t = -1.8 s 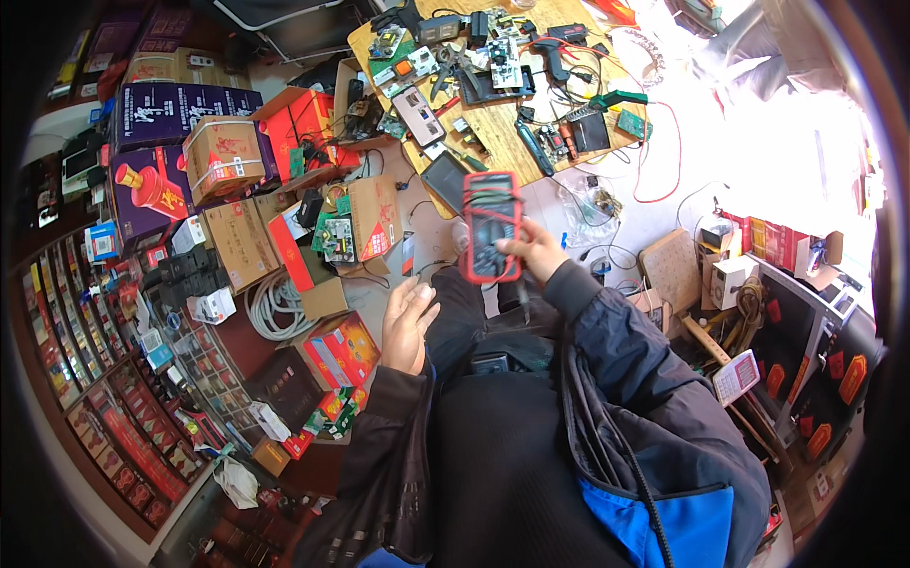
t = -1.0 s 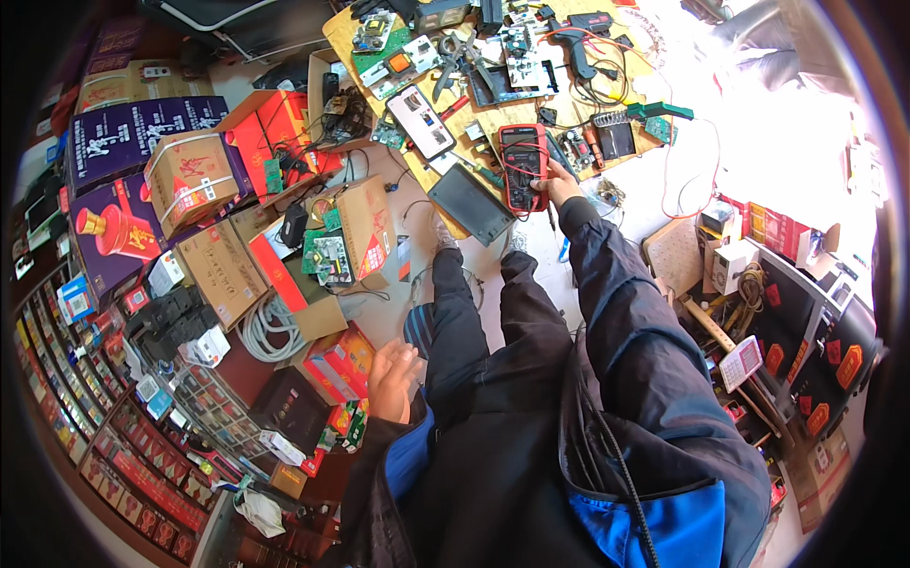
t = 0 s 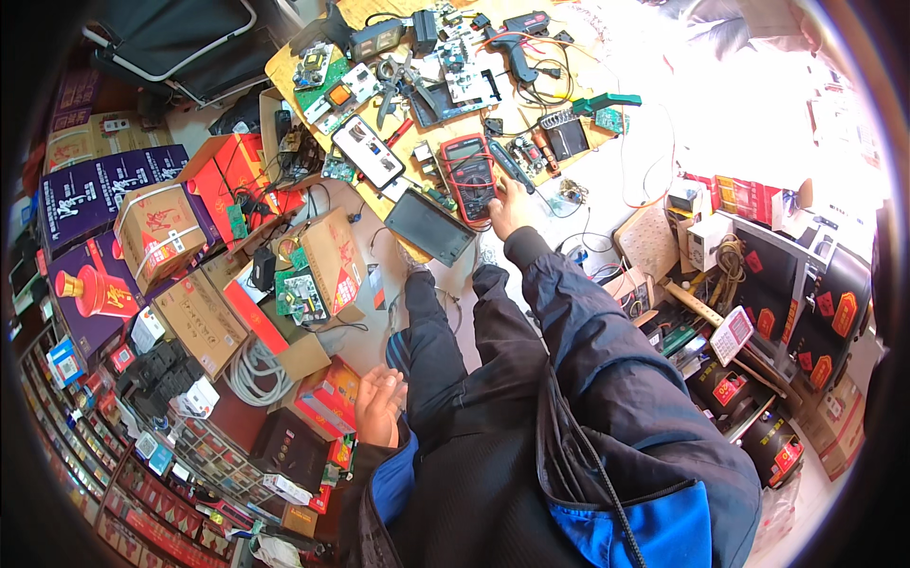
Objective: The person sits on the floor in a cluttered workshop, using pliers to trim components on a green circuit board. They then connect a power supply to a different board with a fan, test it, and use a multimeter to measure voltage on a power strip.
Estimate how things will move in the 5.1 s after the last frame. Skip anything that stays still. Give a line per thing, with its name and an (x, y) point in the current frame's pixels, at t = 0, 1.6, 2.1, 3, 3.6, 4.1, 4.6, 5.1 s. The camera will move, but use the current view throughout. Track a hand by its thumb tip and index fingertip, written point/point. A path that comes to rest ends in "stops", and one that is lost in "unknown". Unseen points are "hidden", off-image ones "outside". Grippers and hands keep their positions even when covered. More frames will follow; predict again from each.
left hand: (388, 379)/(384, 367) (402, 380)/(396, 364) (404, 375)/(398, 359) (303, 345)/(305, 324) (320, 324)/(319, 297) (422, 323)/(409, 296) (468, 321)/(457, 291) (398, 323)/(391, 302)
right hand: (495, 200)/(502, 179) (410, 543)/(366, 546) (480, 448)/(437, 432) (386, 443)/(379, 423) (425, 442)/(423, 416) (556, 405)/(563, 376) (592, 399)/(597, 370) (535, 411)/(536, 375)

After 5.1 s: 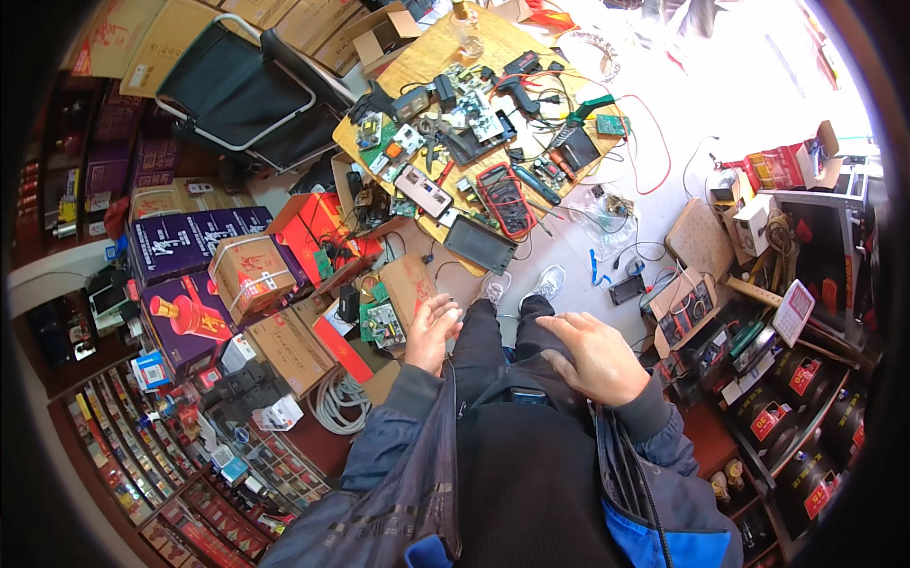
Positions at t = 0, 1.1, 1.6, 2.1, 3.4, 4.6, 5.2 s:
white power strip: (502, 251) (502, 251) (502, 251) (502, 251) (504, 243) (525, 267) (474, 259)
black power cord: (543, 230) (543, 230) (543, 230) (543, 230) (543, 230) (561, 241) (580, 254)
left hand: (451, 310)/(447, 297) (474, 319)/(474, 306) (548, 323)/(543, 309) (540, 337)/(537, 325) (499, 248)/(492, 242) (517, 253)/(519, 249) (463, 257)/(453, 248)
right hand: (552, 355)/(549, 323) (549, 372)/(551, 363) (628, 387)/(629, 382) (622, 389)/(623, 384) (575, 339)/(575, 337) (537, 270)/(528, 276) (563, 292)/(558, 293)

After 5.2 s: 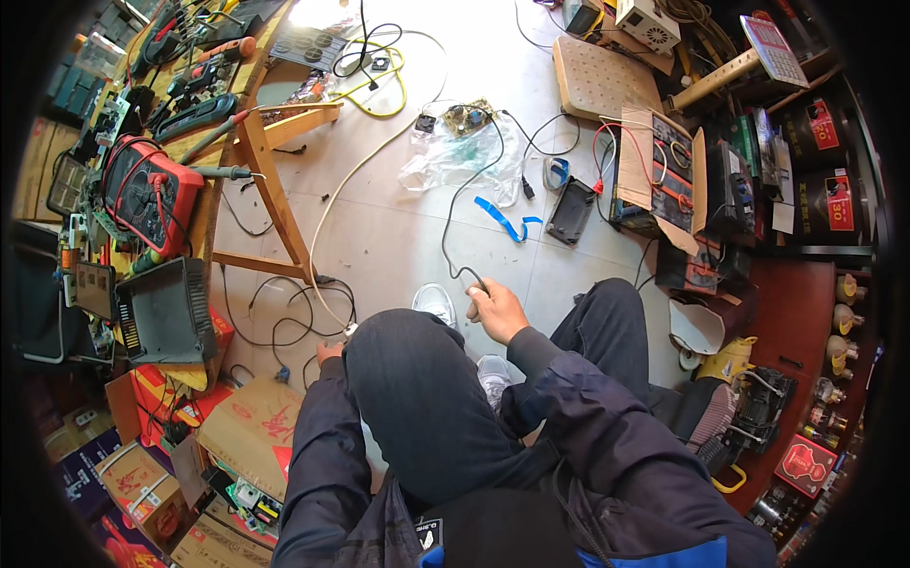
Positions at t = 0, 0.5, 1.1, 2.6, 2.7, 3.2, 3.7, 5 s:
white power strip: (350, 332) hidden hidden (330, 337) stops
black power cord: (452, 209) (464, 200) (475, 263) (393, 241) (371, 292) (317, 346) (302, 380) (340, 364)
left hand: (341, 339)/(325, 336) (278, 293)/(271, 270) (397, 322)/(393, 325) (358, 405)/(398, 427) (306, 437)/(337, 467) (207, 505)/(229, 518) (229, 500)/(265, 510) (338, 450)/(340, 439)
right hand: (472, 289)/(470, 296) (503, 304)/(488, 288) (519, 453)/(501, 437) (460, 555)/(409, 486) outside/(449, 498) (784, 349)/(765, 321) (835, 304)/(811, 269) (846, 247)/(823, 223)

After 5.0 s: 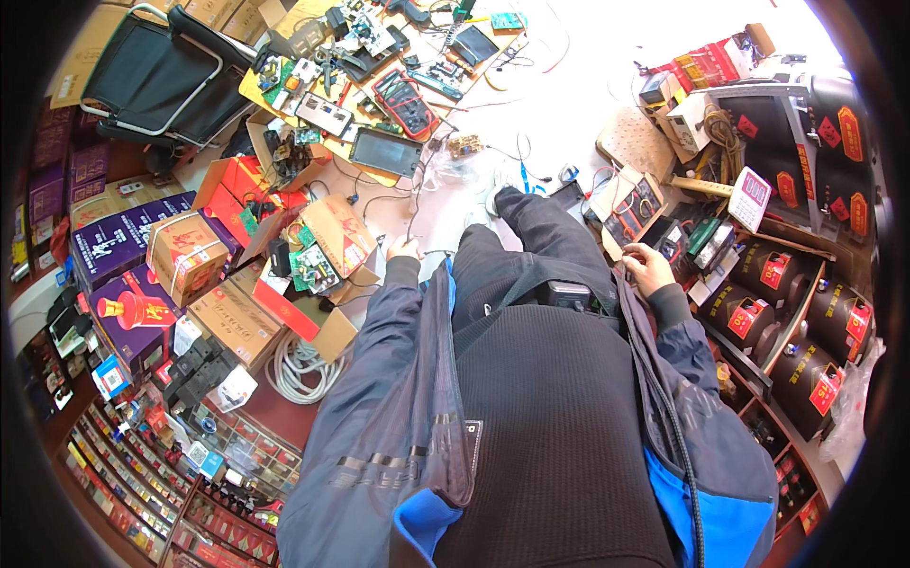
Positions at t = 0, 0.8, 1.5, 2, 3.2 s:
left hand: (412, 238)/(412, 235) (395, 238)/(396, 235) (499, 149)/(476, 161) (565, 20)/(554, 26) unknown
right hand: (625, 260)/(625, 250) (652, 257)/(651, 251) (687, 129)/(691, 141) (686, 37)/(685, 47) outside

